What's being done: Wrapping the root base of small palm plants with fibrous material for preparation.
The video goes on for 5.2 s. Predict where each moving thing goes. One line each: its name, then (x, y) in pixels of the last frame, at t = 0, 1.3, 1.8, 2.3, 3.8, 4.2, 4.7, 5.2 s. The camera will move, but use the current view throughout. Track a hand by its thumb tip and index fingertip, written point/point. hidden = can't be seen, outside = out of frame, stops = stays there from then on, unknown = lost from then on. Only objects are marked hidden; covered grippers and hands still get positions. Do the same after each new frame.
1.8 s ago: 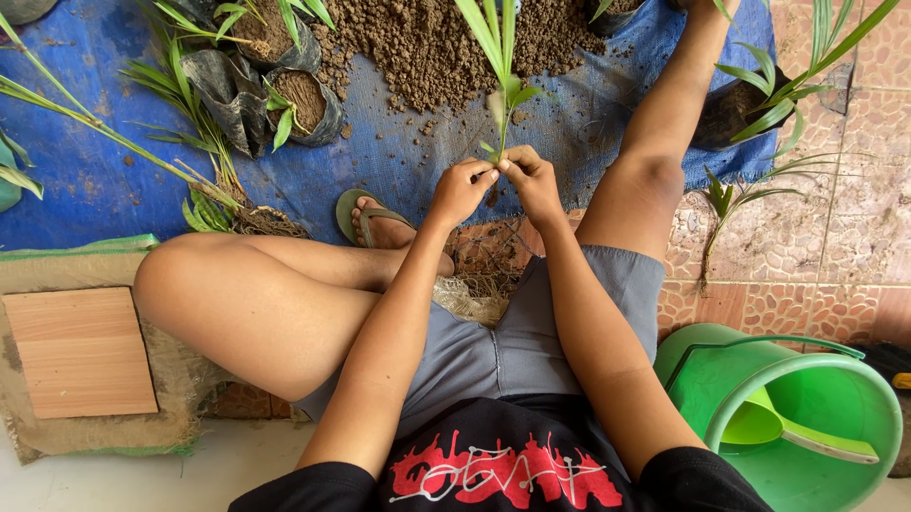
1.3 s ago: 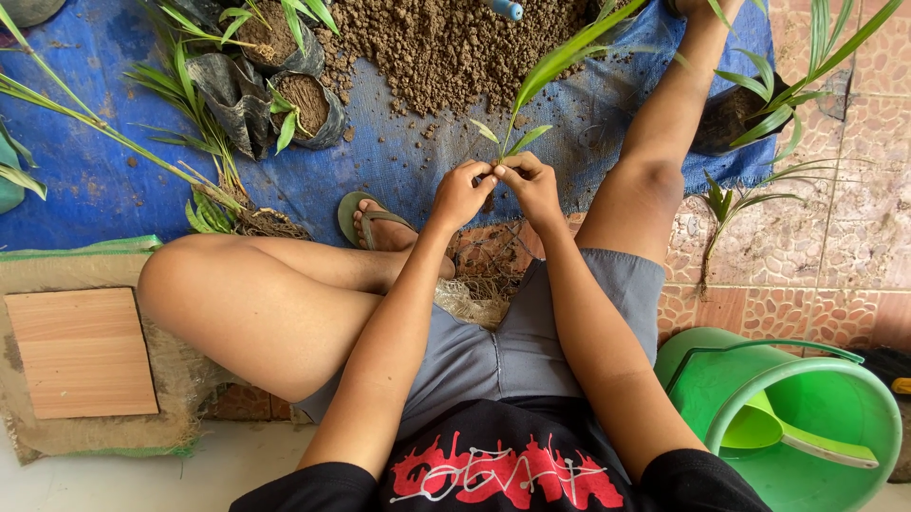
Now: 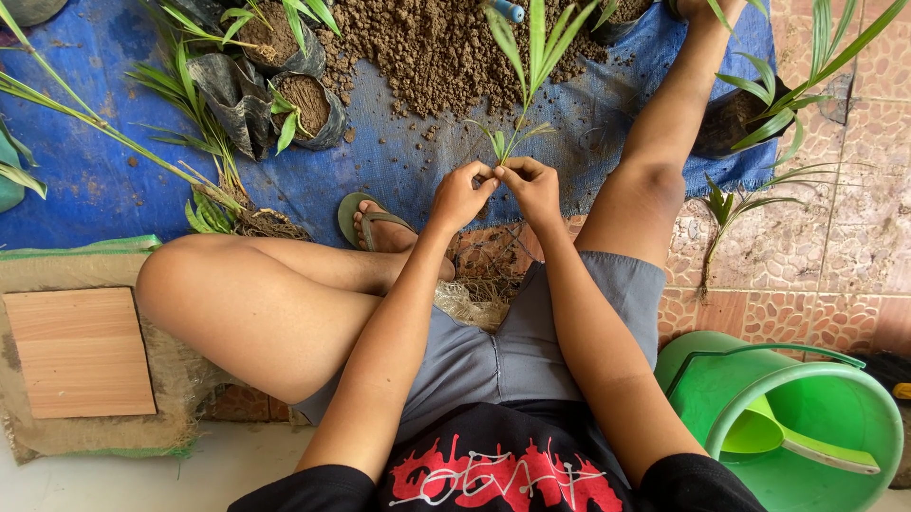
small palm seedling: (525, 111) (460, 136) (479, 132) (480, 137) (453, 154) (477, 134) (517, 108) (508, 105)
left hand: (493, 187)/(492, 184) (413, 118)/(414, 123) (385, 120)/(388, 119) (475, 148)/(475, 146) (405, 106)/(408, 112) (376, 111)/(363, 95) (495, 188)/(493, 186) (490, 191)/(487, 193)
right hand: (495, 170)/(500, 170) (486, 194)/(485, 191) (488, 188)/(488, 186) (483, 186)/(482, 184) (486, 196)/(484, 193) (493, 180)/(489, 178) (494, 167)/(495, 165) (483, 174)/(490, 170)

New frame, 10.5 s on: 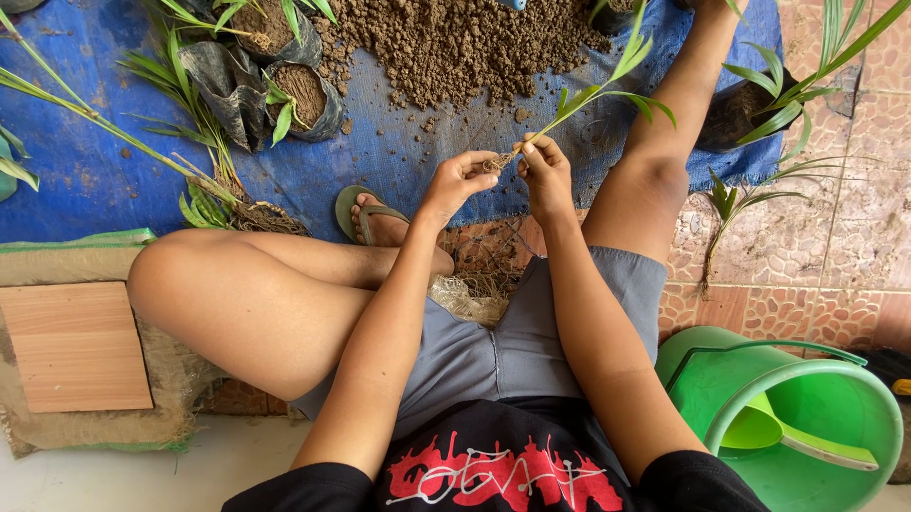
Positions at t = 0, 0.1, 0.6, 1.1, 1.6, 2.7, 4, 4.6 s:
small palm seedling: (587, 100) (584, 105) (587, 112) (527, 146) (469, 194) (493, 170) (492, 172) (481, 181)
left hand: (499, 180)/(497, 154) (495, 172)/(494, 154) (486, 167)/(490, 148) (499, 168)/(496, 153) (497, 150)/(489, 140) (493, 160)/(495, 155) (495, 150)/(497, 139) (491, 153)/(490, 148)
right hand: (526, 144)/(526, 136) (524, 144)/(524, 138) (520, 143)/(519, 140) (497, 156)/(494, 163) (484, 161)/(481, 162) (502, 151)/(503, 146) (492, 156)/(497, 156) (483, 162)/(489, 163)

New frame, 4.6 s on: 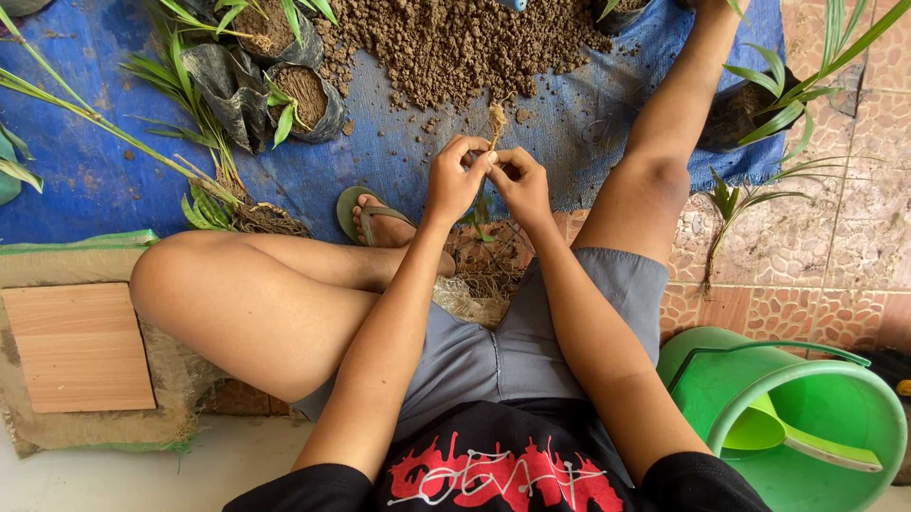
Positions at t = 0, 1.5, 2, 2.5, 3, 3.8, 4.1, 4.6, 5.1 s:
small palm seedling: (483, 182) (486, 179) (490, 189) (488, 189) (488, 182) (483, 180) (505, 147) (537, 92) (513, 87)
left hand: (492, 154)/(491, 150) (490, 151)/(487, 152) (490, 146)/(490, 144) (486, 141)/(483, 141) (474, 137)/(478, 126) (489, 148)/(488, 143) (502, 154)/(505, 144) (502, 170)/(501, 155) (493, 176)/(497, 169)
right hand: (484, 163)/(490, 164) (483, 165)/(486, 163) (485, 165)/(484, 170) (484, 170)/(483, 171) (493, 162)/(486, 168) (489, 160)/(487, 163) (512, 143)/(510, 134) (509, 148)/(518, 141) (496, 158)/(500, 149)

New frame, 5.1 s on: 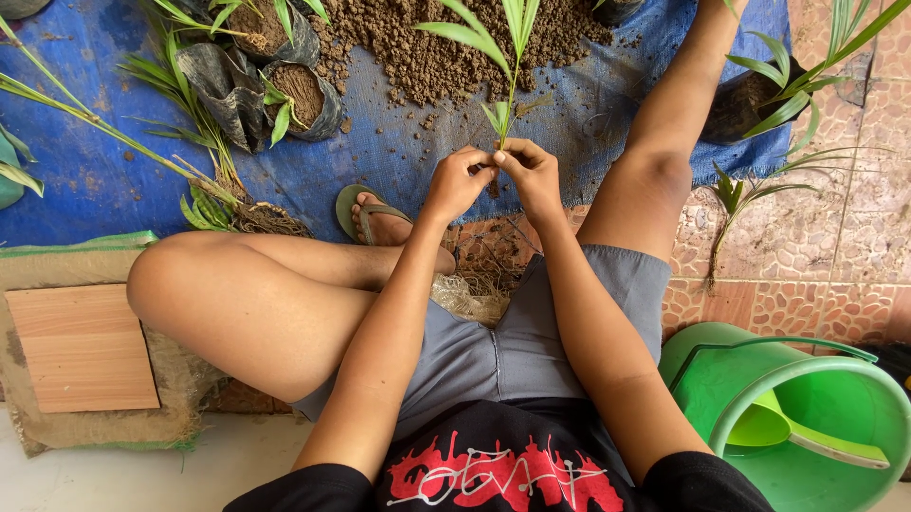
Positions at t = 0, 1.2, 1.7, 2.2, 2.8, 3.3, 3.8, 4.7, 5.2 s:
small palm seedling: (512, 82) (502, 80) (516, 81) (525, 81) (529, 82) (548, 85) (554, 83) (540, 78) (522, 81)
left hand: (493, 174)/(497, 167) (494, 171)/(497, 163) (480, 160)/(488, 151) (486, 167)/(492, 150) (486, 171)/(491, 155) (489, 173)/(497, 163) (499, 172)/(502, 166) (492, 170)/(487, 163) (482, 155)/(485, 154)
right hand: (496, 155)/(500, 147) (497, 153)/(496, 155) (503, 150)/(500, 152) (506, 146)/(504, 148) (509, 145)/(506, 147) (520, 142)/(513, 141) (527, 140)/(519, 139) (502, 151)/(493, 134) (496, 153)/(487, 136)

